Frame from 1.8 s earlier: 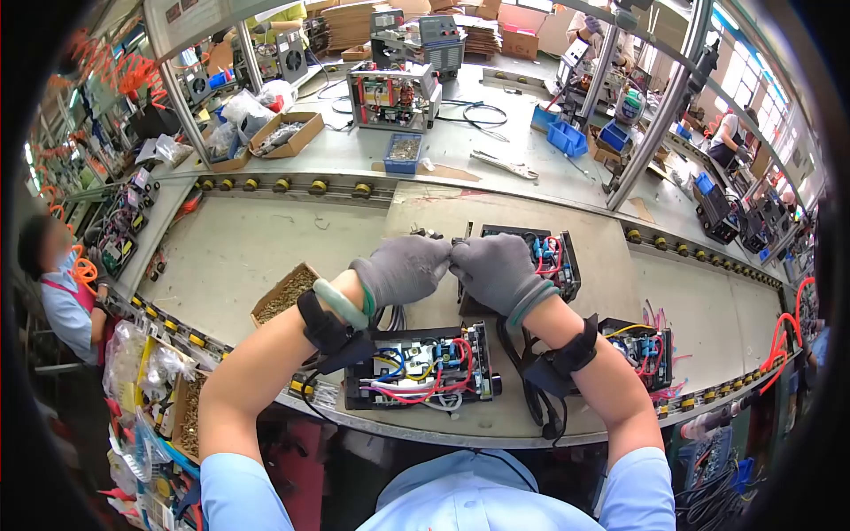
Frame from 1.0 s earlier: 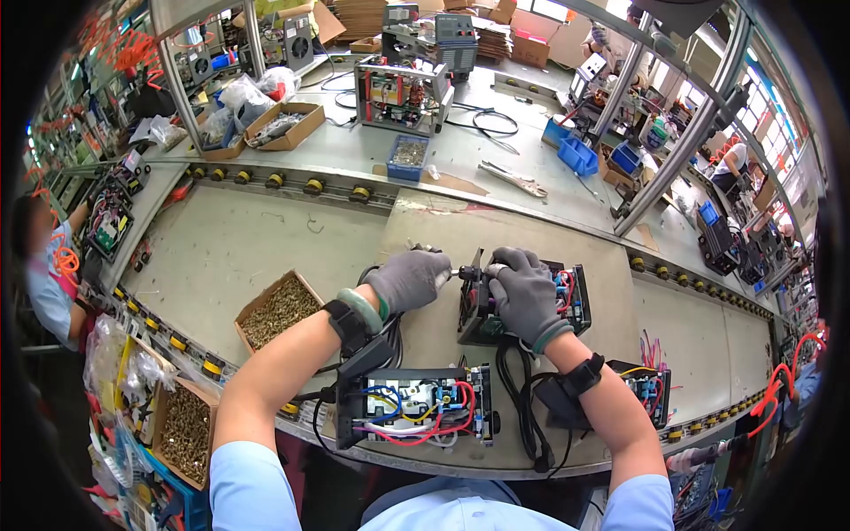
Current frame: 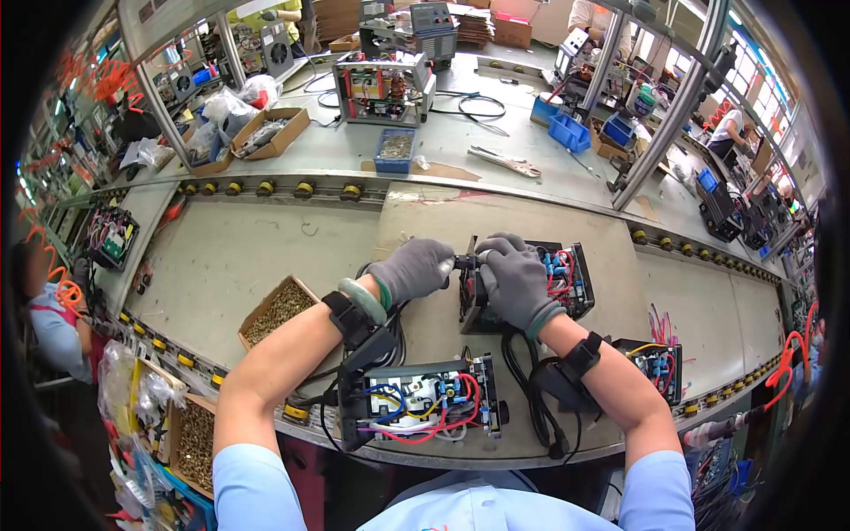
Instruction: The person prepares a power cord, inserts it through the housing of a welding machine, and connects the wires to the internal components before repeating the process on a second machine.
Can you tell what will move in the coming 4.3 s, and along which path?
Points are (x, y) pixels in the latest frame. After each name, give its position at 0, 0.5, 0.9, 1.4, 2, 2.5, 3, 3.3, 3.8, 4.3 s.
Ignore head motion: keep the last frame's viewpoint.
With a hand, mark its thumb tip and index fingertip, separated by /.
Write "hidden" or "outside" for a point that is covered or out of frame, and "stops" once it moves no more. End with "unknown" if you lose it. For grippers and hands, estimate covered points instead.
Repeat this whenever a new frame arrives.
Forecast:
black power cord with colored wire ends: (396, 325) (397, 311) (401, 311) (401, 321) (411, 299) (413, 305) (402, 313) (402, 312) (394, 298) (406, 292)
left hand: (449, 263)/(449, 269) (434, 253)/(438, 253) (413, 248)/(408, 246) (425, 268)/(424, 267) (437, 265)/(433, 260) (440, 260)/(442, 262) (431, 262)/(438, 278) (452, 258)/(447, 263) (400, 283)/(410, 280) (436, 258)/(435, 264)
right hand: (484, 267)/(483, 260) (486, 271)/(486, 265) (487, 270)/(486, 265) (488, 271)/(489, 264) (489, 269)/(489, 268) (489, 267)/(492, 267) (503, 244)/(502, 233) (483, 268)/(483, 259) (499, 246)/(497, 251) (546, 255)/(535, 256)

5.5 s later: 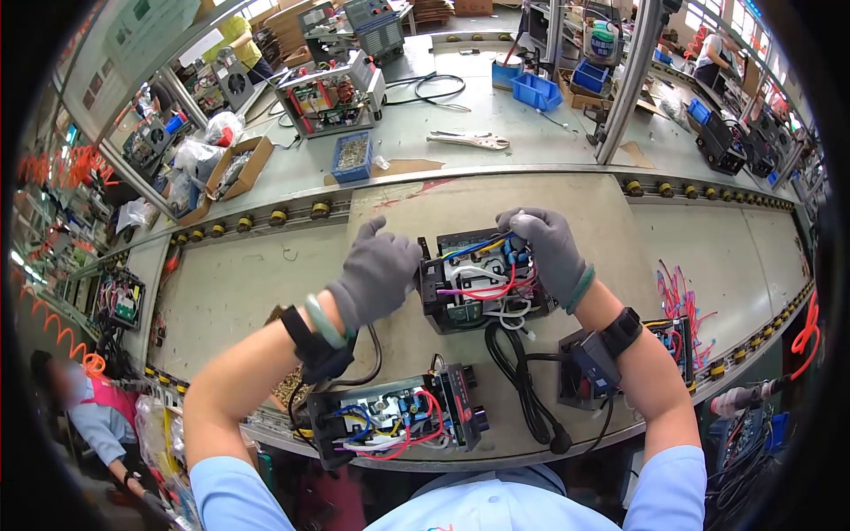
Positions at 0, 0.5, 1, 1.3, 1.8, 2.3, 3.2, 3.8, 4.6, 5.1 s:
black power cord with colored wire ends: (372, 333) (364, 345) (364, 352) (369, 295) (354, 340) (363, 334) (376, 344) (392, 272) (393, 269) (378, 279)
left hand: (406, 276)/(408, 261) (468, 249)/(476, 241) (446, 223)/(450, 221) (401, 222)/(406, 230) (442, 244)/(428, 269) (433, 256)/(436, 284) (443, 300)/(409, 304) (428, 303)/(416, 312) (431, 305)/(425, 308) (434, 298)/(429, 307)
right hand: (514, 219)/(501, 227) (497, 243)/(499, 249) (477, 221)/(476, 229) (458, 236)/(455, 228) (431, 263)/(440, 251) (450, 271)/(439, 255) (465, 277)/(467, 274) (463, 287)/(468, 284) (456, 292)/(464, 287) (463, 289)/(468, 285)

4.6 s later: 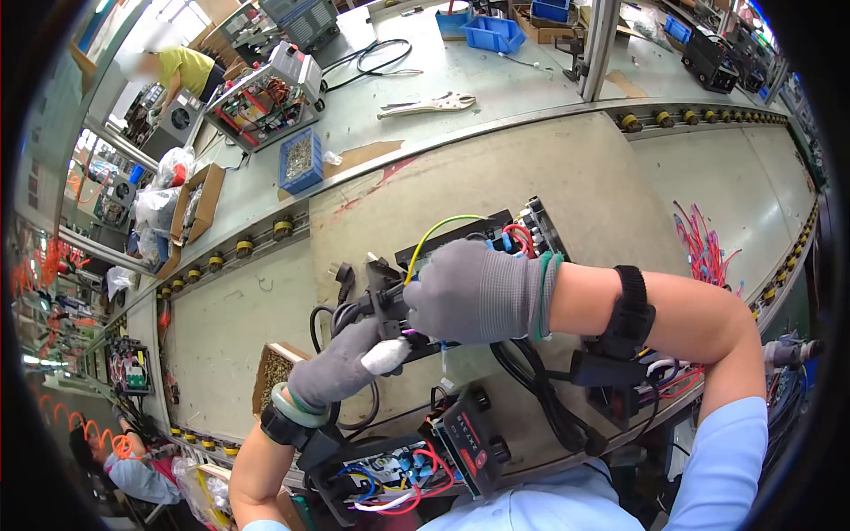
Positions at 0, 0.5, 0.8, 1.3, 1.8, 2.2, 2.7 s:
black power cord with colored wire ends: (351, 311) (336, 328) (338, 321) (323, 421) (282, 385) (300, 356) (333, 329)
left hand: (407, 347)/(406, 342) (409, 338)/(412, 338) (412, 337)/(417, 336) (375, 348)/(367, 336) (403, 346)/(395, 342) (414, 345)/(381, 343) (425, 351)/(401, 334)
right hand: (438, 319)/(446, 311) (446, 317)/(451, 310) (445, 319)/(444, 311) (418, 272)/(397, 272) (418, 335)/(402, 319) (452, 313)/(458, 309) (452, 313)/(456, 311)

